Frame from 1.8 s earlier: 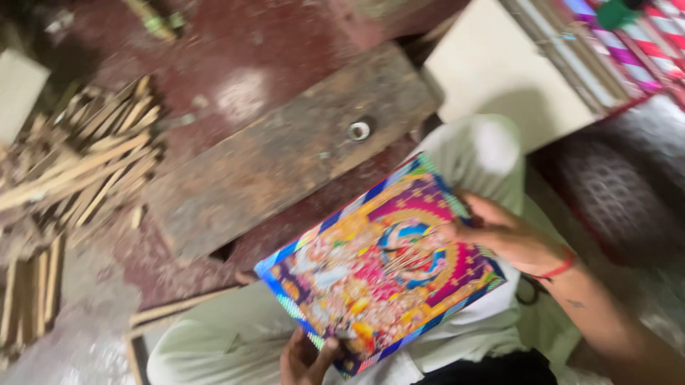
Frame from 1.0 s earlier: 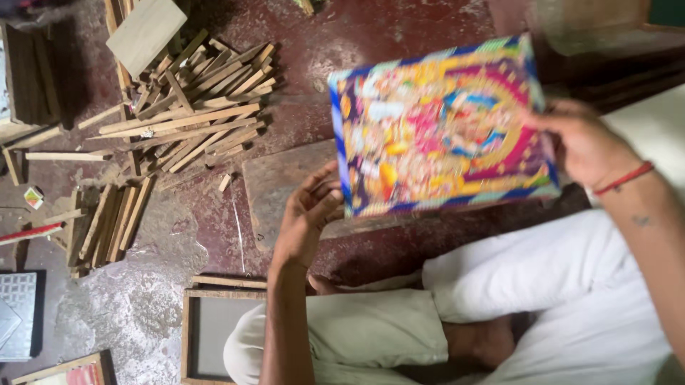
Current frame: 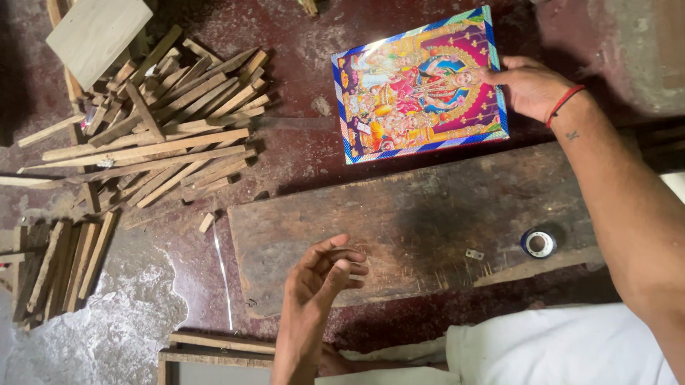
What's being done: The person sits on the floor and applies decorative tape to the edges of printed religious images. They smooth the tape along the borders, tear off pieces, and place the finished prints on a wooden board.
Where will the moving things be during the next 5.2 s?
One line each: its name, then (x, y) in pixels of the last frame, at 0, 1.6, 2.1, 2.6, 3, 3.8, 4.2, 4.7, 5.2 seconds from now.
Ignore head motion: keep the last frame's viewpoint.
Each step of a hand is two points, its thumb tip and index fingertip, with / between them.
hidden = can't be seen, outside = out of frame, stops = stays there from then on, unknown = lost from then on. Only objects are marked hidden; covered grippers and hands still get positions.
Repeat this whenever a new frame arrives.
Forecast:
blue-striped bordered deity picture: (418, 86) hidden hidden (403, 149) stops
left hand: (346, 262)/(345, 241) (345, 276)/(344, 252) (346, 277)/(346, 251) (341, 292)/(342, 264) (339, 320)/(341, 292) (383, 376)/(382, 336) (378, 367)/(377, 329) (378, 373)/(378, 333) (393, 366)/(393, 328)

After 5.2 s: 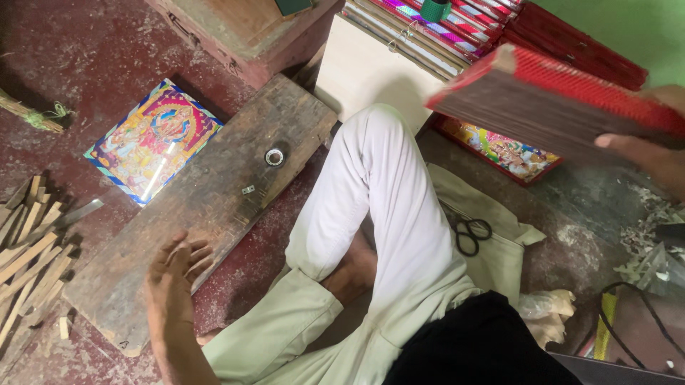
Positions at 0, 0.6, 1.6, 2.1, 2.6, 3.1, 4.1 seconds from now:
red-bordered deity picture: (557, 115) (344, 290) (334, 281) (331, 276) (338, 275) (335, 271) (337, 266)
blue holographic tape roll: (274, 157) (274, 157) (274, 157) (274, 157) (280, 147) (278, 162) (326, 228)
left hand: (185, 245)/(186, 232) (206, 247)/(256, 237) (278, 268)/(284, 251) (279, 262)/(284, 244) (282, 263)/(289, 245) (275, 251)/(275, 230) (267, 241)/(259, 230)
right hand: (588, 143)/(597, 111) (378, 295)/(353, 286) (389, 308)/(360, 293) (364, 233)/(351, 217) (270, 157)/(254, 137) (258, 171)/(254, 160) (310, 235)/(295, 225)

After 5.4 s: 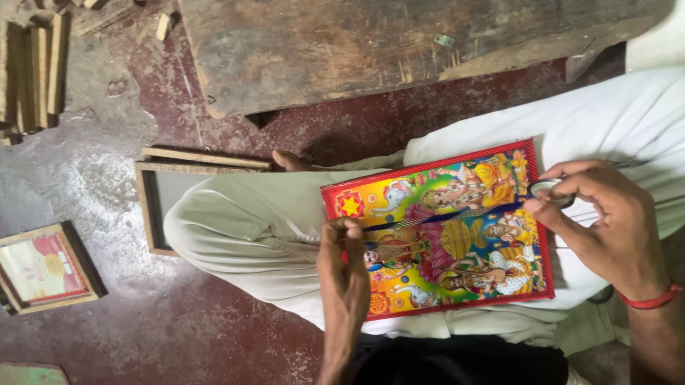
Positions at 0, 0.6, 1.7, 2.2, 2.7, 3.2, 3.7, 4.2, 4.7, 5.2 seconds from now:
blue holographic tape roll: (551, 194) (564, 159) (564, 161) (565, 162) (568, 166) (575, 165) (587, 165) (574, 163) (572, 170) (562, 160)
left hand: (352, 230)/(362, 236) (339, 208)/(337, 207) (325, 209)/(322, 188) (322, 221)/(319, 202) (317, 215)/(323, 207) (317, 225)/(316, 209) (314, 237)/(311, 220) (309, 231)/(311, 217) (304, 219)/(310, 214) (302, 225)/(306, 222)
right hand: (534, 206)/(548, 198) (536, 162)/(546, 153) (567, 157)/(562, 132) (569, 159)/(577, 142) (575, 163)/(577, 127) (583, 157)/(595, 140) (594, 160)/(607, 143) (573, 160)/(583, 142) (573, 178)/(565, 156) (565, 160)/(580, 137)

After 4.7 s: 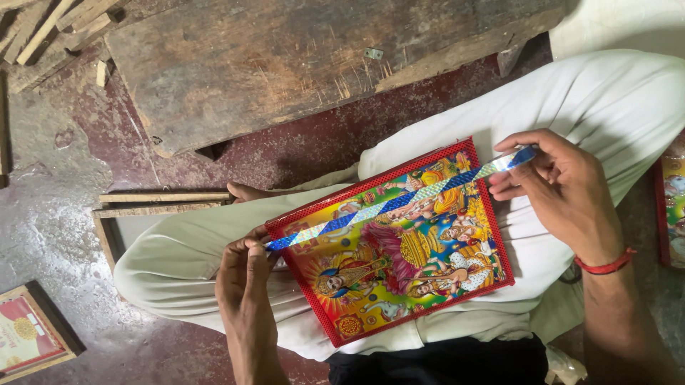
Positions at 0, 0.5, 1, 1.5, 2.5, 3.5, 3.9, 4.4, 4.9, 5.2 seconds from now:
red-bordered deity picture: (392, 243) (393, 244) (393, 245) (394, 248) (398, 245) (417, 240) (417, 241) (407, 243) (394, 248) (398, 244)
blue holographic tape roll: (517, 157) (505, 150) (512, 146) (524, 145) (523, 147) hidden hidden (544, 136) (527, 143) (529, 138)
left hand: (256, 247)/(264, 240) (253, 255)/(259, 250) (249, 261)/(255, 256) (250, 264)/(254, 260) (258, 262)/(263, 256) (257, 245)/(265, 244) stops
right hand: (512, 167)/(501, 147) (500, 152)/(509, 127) (510, 143)/(515, 115) (523, 145)/(532, 117) (515, 146)/(527, 134) (510, 155)/(513, 153) (512, 149)/(514, 148) (530, 135)/(531, 136) (524, 140)/(531, 139) (523, 133)/(531, 134)

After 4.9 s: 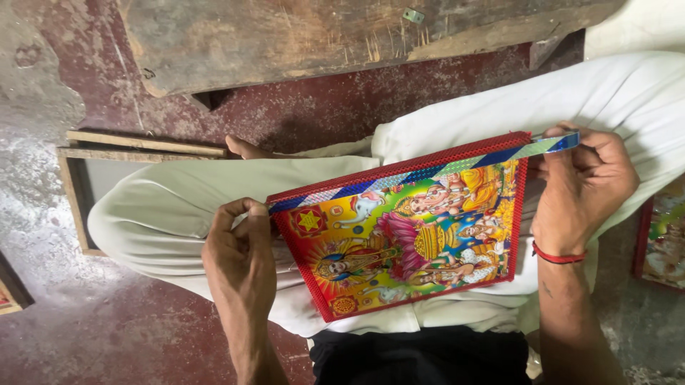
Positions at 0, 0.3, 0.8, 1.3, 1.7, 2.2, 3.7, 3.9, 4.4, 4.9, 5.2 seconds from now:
red-bordered deity picture: (407, 230) (411, 227) (420, 222) (416, 224) (417, 223) (408, 226) (403, 229) (403, 229) (403, 231) (412, 228) (410, 229)
blue holographic tape roll: (557, 141) (559, 137) (558, 138) (564, 137) (561, 138) (557, 137) (546, 137) (545, 136) (541, 134) (545, 132) (548, 137)
right hand: (554, 138)/(561, 138) (554, 131)/(562, 133) (555, 138)/(546, 134) (555, 134)/(555, 128) (556, 140)/(552, 138) (553, 130)/(565, 128) (545, 135)/(558, 128) (547, 133)/(559, 128) (544, 129)/(556, 123) (548, 135)/(546, 132) (543, 132)/(555, 125)

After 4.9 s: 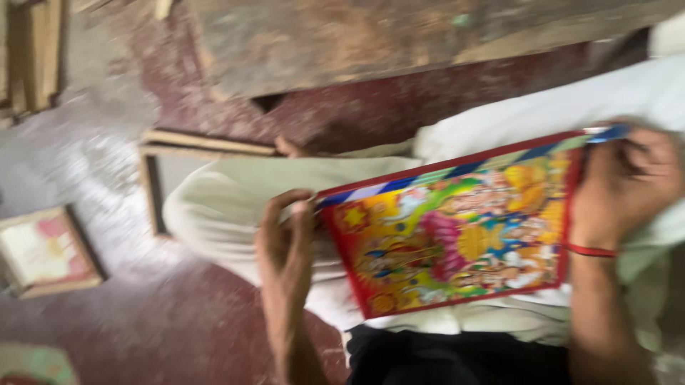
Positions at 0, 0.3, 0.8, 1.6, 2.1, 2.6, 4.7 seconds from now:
blue holographic tape roll: (605, 134) (608, 139) (593, 148) (634, 138) (655, 137) (655, 137) hidden
left hand: (306, 204)/(310, 194) (314, 203)/(313, 196) (311, 204)/(309, 205) (312, 206)/(312, 209) (312, 202)/(311, 203) (311, 204)/(310, 207) (305, 201)/(313, 211)
right hand: (609, 137)/(606, 134) (602, 133)/(616, 126) (588, 162)/(602, 144) (609, 140)/(615, 135) (610, 136)/(638, 135) (609, 136)/(627, 123) unknown

